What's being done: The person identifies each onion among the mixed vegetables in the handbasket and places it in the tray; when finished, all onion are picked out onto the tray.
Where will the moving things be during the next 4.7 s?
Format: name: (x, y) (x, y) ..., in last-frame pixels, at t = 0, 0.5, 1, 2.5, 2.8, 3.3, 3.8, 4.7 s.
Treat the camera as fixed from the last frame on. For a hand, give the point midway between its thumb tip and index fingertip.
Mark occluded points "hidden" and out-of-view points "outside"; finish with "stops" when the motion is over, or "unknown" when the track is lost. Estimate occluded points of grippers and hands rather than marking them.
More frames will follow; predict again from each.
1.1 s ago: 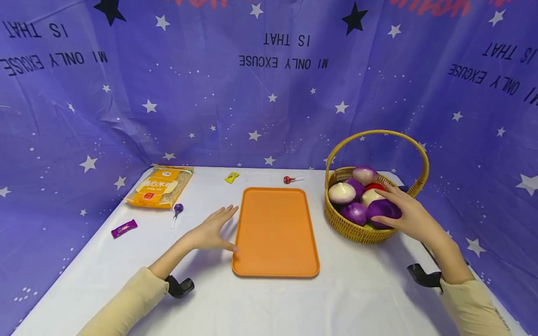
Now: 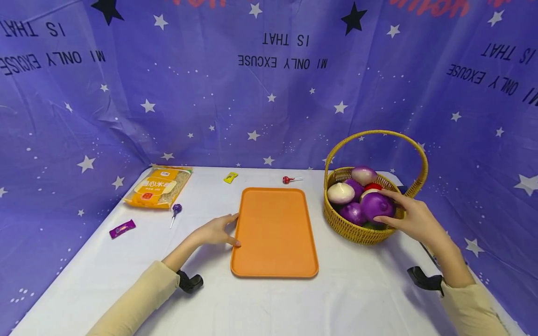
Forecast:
purple onion: (377, 208) (335, 213) (288, 213) (257, 196) stops
right hand: (377, 207) (336, 214) (286, 210) (253, 194) (251, 194) (261, 192) (294, 212) (338, 191)

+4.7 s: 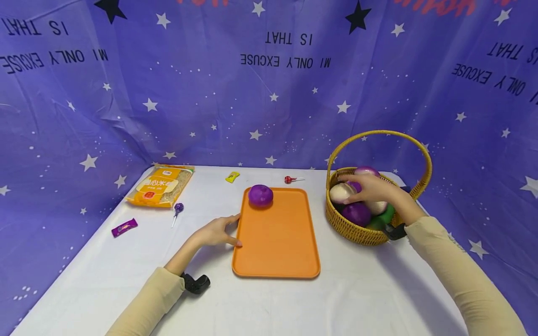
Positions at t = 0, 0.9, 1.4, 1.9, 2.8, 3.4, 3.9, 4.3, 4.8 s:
white onion: (341, 193) (343, 192) (343, 195) (310, 209) (287, 193) stops
right hand: (341, 192) (343, 192) (345, 197) (312, 211) (284, 192) (284, 194) (283, 195) (290, 197) (323, 213)

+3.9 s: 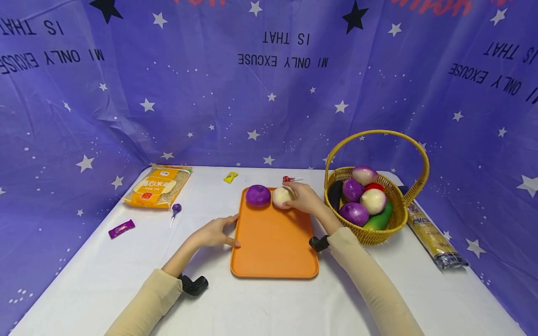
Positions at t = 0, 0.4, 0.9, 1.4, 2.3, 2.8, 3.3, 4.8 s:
white onion: (373, 201) (373, 201) (373, 201) (373, 201) (373, 201) (377, 199) (355, 210) (260, 216)
right hand: (281, 195) (288, 197) (321, 213) (357, 200) (370, 201) (374, 197) (355, 211) (258, 214)

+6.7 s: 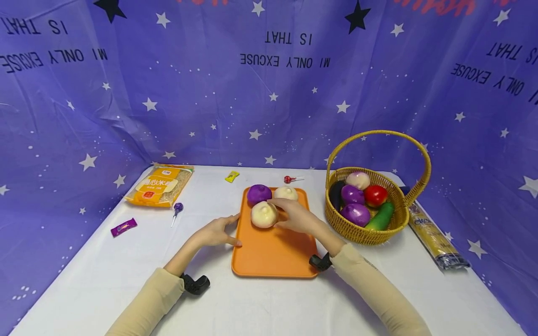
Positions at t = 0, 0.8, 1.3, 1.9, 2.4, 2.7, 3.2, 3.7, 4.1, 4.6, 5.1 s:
purple onion: (356, 215) (356, 215) (356, 215) (355, 213) (355, 212) (358, 208) (340, 209) (301, 221) (295, 217) stops
right hand: (270, 214) (322, 221) (349, 207) (353, 214) (355, 211) (356, 206) (340, 210) (303, 221) (294, 215) (292, 214) (302, 217)

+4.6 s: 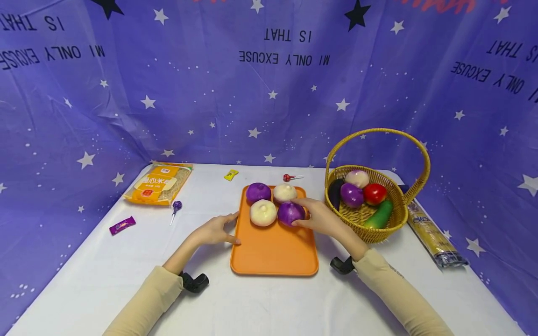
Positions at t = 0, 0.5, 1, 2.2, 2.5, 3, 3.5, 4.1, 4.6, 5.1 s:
purple onion: (351, 195) (351, 195) (351, 195) (352, 194) (352, 194) (355, 189) (354, 189) (329, 216) (286, 236) (275, 232)
right hand: (291, 213) (301, 216) (334, 202) (346, 190) (347, 191) (350, 185) (353, 186) (329, 214) (284, 235) (270, 229)

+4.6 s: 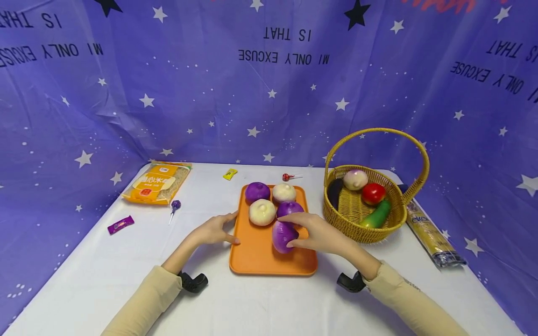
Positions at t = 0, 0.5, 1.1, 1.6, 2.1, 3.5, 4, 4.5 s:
purple onion: (285, 235) (274, 232) (272, 234) stops
right hand: (283, 235) (269, 229) (265, 234) (275, 233) (311, 226) (353, 177) stops

